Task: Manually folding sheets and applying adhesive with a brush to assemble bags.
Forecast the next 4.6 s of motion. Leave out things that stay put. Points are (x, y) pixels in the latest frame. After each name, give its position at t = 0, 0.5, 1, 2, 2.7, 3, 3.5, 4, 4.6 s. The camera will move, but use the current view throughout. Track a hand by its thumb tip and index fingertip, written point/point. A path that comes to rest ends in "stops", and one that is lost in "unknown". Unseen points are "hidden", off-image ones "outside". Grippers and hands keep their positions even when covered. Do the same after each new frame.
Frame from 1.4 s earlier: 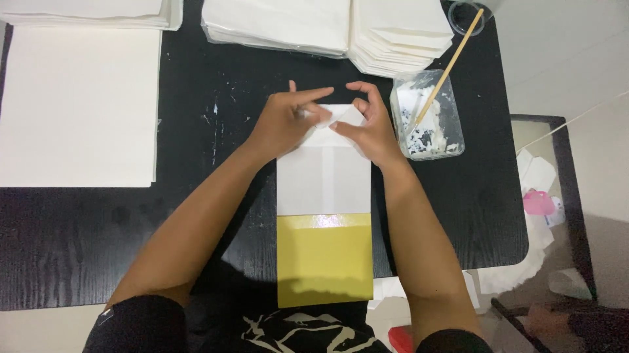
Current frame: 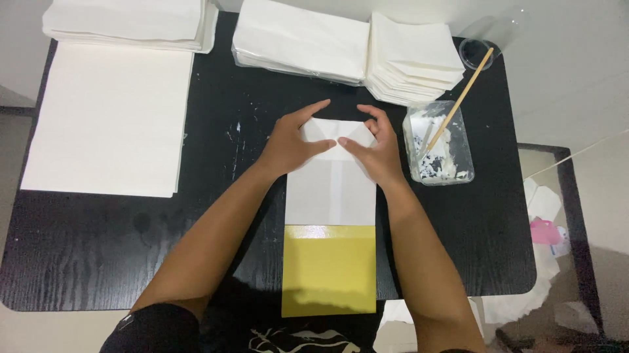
long wooden glue brush: (455, 105) (455, 105) (455, 105) (455, 105) (455, 105) (455, 105) (455, 105) (500, 99) (525, 127)
left hand: (332, 141)/(329, 99) (326, 124)/(325, 119) (337, 143)/(330, 131) (328, 129)/(327, 130) (317, 116)/(316, 118) (324, 167)/(319, 146) (326, 165)/(330, 146) (328, 163)/(328, 142) (332, 160)/(329, 138)
right hand: (346, 139)/(363, 107) (344, 137)/(361, 101) (346, 134)/(360, 100) (347, 134)/(362, 102) (364, 123)/(361, 109) (368, 122)/(370, 108) (454, 101)/(474, 104) (488, 99)/(482, 102) (499, 126)/(486, 123)

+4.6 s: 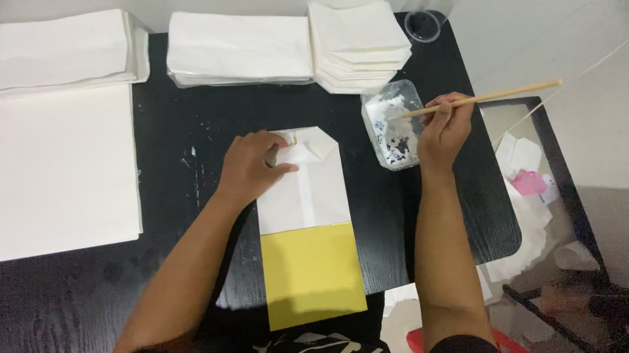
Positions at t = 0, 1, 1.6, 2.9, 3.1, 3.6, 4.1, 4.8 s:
long wooden glue brush: (474, 100) (477, 97) (476, 109) (474, 103) (481, 103) (454, 112) (420, 118) (358, 137)
left hand: (295, 169)/(287, 147) (295, 163)/(286, 145) (297, 163)/(289, 145) (303, 168)/(296, 148) (302, 168)/(296, 147) (301, 169)/(296, 142) (290, 179)/(295, 162) (270, 182)/(273, 170)
right hand: (450, 103)/(439, 101) (457, 100)/(449, 100) (487, 100)/(472, 104) (444, 96)/(445, 99) (450, 97)/(450, 98) (453, 98)/(446, 104) (398, 111)/(402, 115) (328, 143)/(335, 144)

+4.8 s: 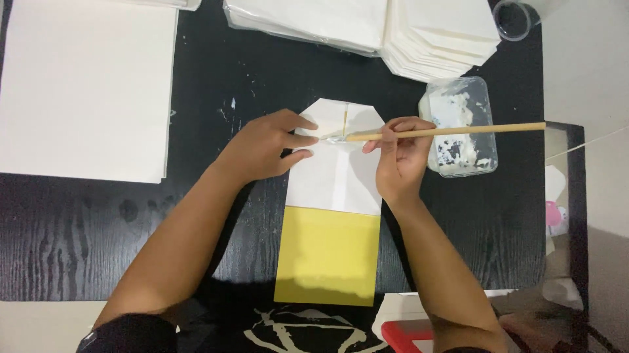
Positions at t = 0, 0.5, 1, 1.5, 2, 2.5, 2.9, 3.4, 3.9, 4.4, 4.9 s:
long wooden glue brush: (434, 132) (435, 139) (443, 157) (448, 155) (436, 151) (445, 154) (440, 164) (464, 135) (485, 142) (462, 133) (464, 132)
left hand: (311, 155)/(317, 142) (309, 155)/(312, 140) (309, 154)/(313, 141) (309, 153)/(315, 140) (309, 154)/(315, 141) (310, 154)/(315, 142) (310, 154)/(314, 142) (311, 155)/(313, 142) (324, 161)/(322, 129) (338, 165)/(348, 151) (339, 165)/(349, 150)
right hand: (392, 129)/(399, 132) (390, 135)/(397, 136) (393, 145)/(403, 149) (391, 152)/(398, 153) (386, 150)/(392, 151) (402, 150)/(406, 145) (388, 158)/(397, 162) (421, 135)/(432, 125) (442, 137)/(458, 127) (418, 137)/(433, 122) (420, 136)/(431, 124)

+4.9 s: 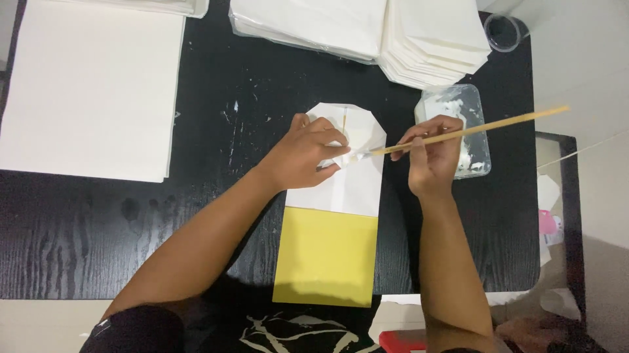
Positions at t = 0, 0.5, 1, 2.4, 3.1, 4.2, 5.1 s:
long wooden glue brush: (457, 133) (454, 132) (469, 130) (454, 130) (551, 104) (470, 95) (470, 95)
left hand: (337, 166)/(346, 152) (336, 165)/(342, 150) (337, 166)/(340, 151) (334, 165)/(341, 151) (335, 166)/(338, 152) (335, 156)/(342, 134) (330, 140)/(344, 129)
right hand: (415, 138)/(425, 127) (411, 138)/(419, 130) (424, 131)/(428, 127) (413, 133)/(418, 128) (525, 112)/(531, 99) (405, 136)/(404, 114) (351, 140)/(357, 124)

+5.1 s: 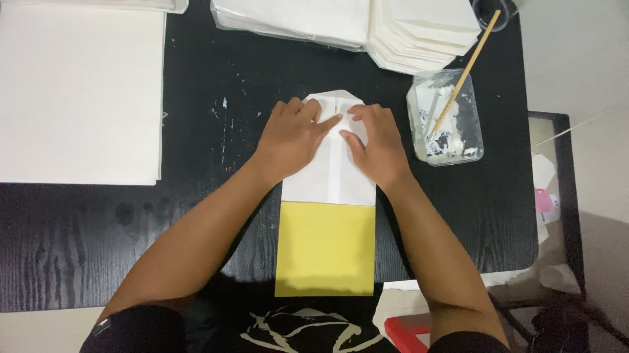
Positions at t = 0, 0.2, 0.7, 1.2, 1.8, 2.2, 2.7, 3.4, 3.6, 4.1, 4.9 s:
long wooden glue brush: (461, 80) (461, 80) (461, 80) (461, 80) (461, 80) (461, 80) (461, 80) (461, 80) (461, 80) (461, 80) (538, 88)
left hand: (324, 133)/(337, 121) (316, 133)/(332, 123) (299, 147)/(315, 134) (298, 142)/(304, 141) (300, 137)/(295, 140) (318, 140)/(315, 126) (322, 142)/(318, 129) (338, 150)/(337, 127) (333, 147)/(328, 133) (341, 160)/(344, 136) (335, 159)/(340, 129)
right hand: (345, 132)/(350, 115) (345, 135)/(347, 122) (337, 142)/(335, 119) (347, 150)/(344, 133) (350, 138)/(353, 136) (344, 137)/(339, 125) (336, 146)/(334, 142) (350, 149)/(340, 132) (373, 135)/(365, 124) (461, 103)/(456, 94) (504, 97)/(514, 88)

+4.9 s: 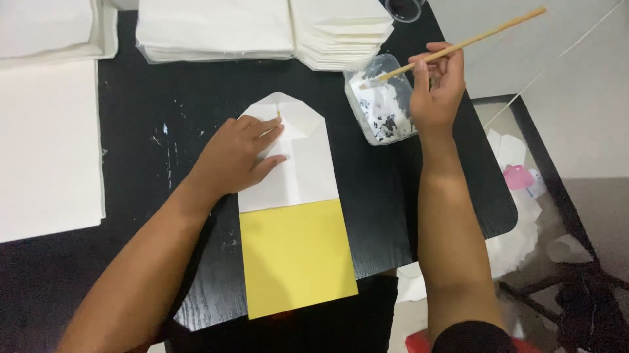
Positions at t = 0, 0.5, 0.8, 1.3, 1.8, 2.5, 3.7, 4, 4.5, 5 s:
white paper bag with yellow card insert: (290, 197) (290, 197) (290, 197) (290, 197) (290, 197) (290, 197) (295, 219) (294, 218) (299, 232) (298, 230)
long wooden glue brush: (452, 48) (466, 55) (451, 53) (454, 61) (446, 57) (454, 63) (453, 62) (484, 64) (420, 81) (376, 104)
left hand: (284, 158)/(282, 128) (282, 160)/(279, 130) (281, 160)/(280, 131) (280, 160)/(279, 131) (280, 160)/(279, 131) (283, 146)/(251, 90) (289, 167)/(273, 146) (286, 167)/(269, 136) (313, 181)/(295, 162) (321, 186)/(301, 138)
right hand: (421, 59)/(427, 49) (433, 62)/(437, 61) (418, 64)/(425, 61) (415, 67)/(421, 63) (409, 66)/(414, 65) (455, 58)/(439, 66) (419, 71)/(413, 72) (458, 62)/(452, 66) (397, 81)/(401, 71) (329, 112)/(337, 103)

